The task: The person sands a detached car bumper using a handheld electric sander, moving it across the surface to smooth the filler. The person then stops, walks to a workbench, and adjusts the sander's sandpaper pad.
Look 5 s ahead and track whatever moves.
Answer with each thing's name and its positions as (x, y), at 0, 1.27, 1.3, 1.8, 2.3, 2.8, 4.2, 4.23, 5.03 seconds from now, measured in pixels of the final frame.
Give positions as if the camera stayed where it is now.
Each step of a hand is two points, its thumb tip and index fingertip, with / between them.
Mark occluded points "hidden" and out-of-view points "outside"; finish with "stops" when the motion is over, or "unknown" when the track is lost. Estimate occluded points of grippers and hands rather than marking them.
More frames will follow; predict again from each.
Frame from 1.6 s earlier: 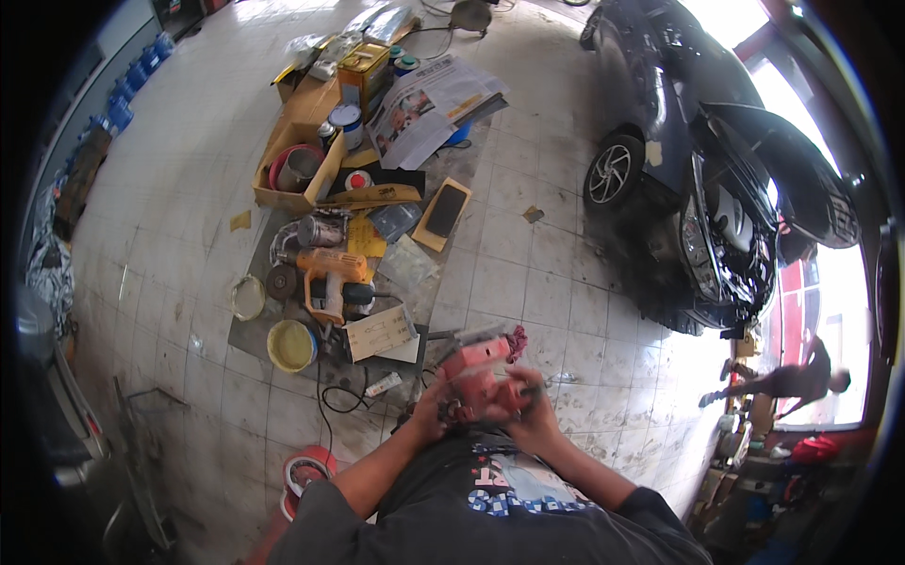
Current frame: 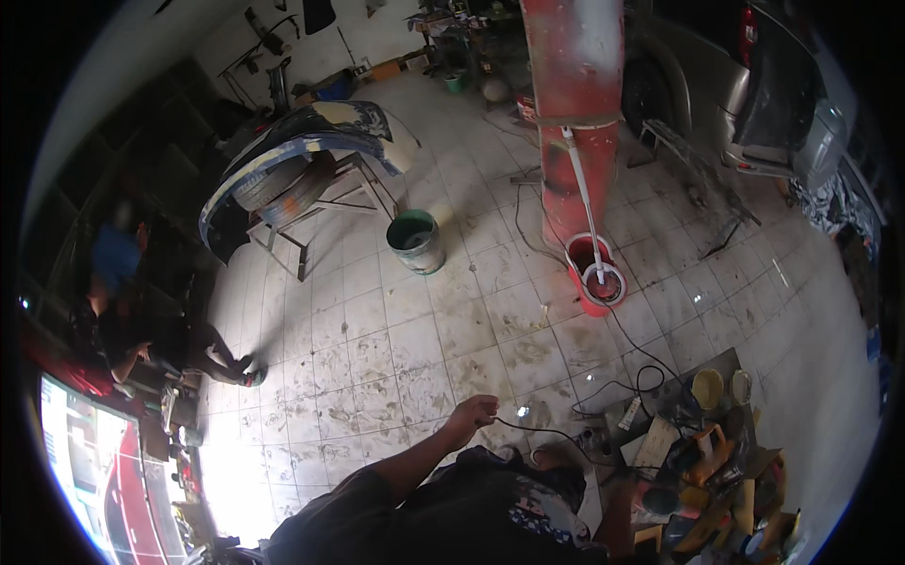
black power cord: (534, 429) (564, 469) (564, 470) (562, 471) (568, 472) (443, 477) (443, 532) (442, 532) (532, 511)
left hand: (489, 414)/(497, 400) (513, 472)/(521, 463) (513, 472)/(522, 463) (502, 485)/(509, 477) (493, 494)/(501, 487) (274, 416)/(270, 406) (410, 505)/(402, 494) (412, 506)/(403, 495) (455, 469)/(455, 418)
right hand: (631, 473)/(634, 474) (633, 472)/(633, 473) (631, 473)/(633, 472) (647, 448)/(667, 438) (659, 451)/(673, 437) (662, 450)/(667, 438) (669, 441)/(670, 441) (670, 437)/(671, 439) (739, 428)/(748, 411)

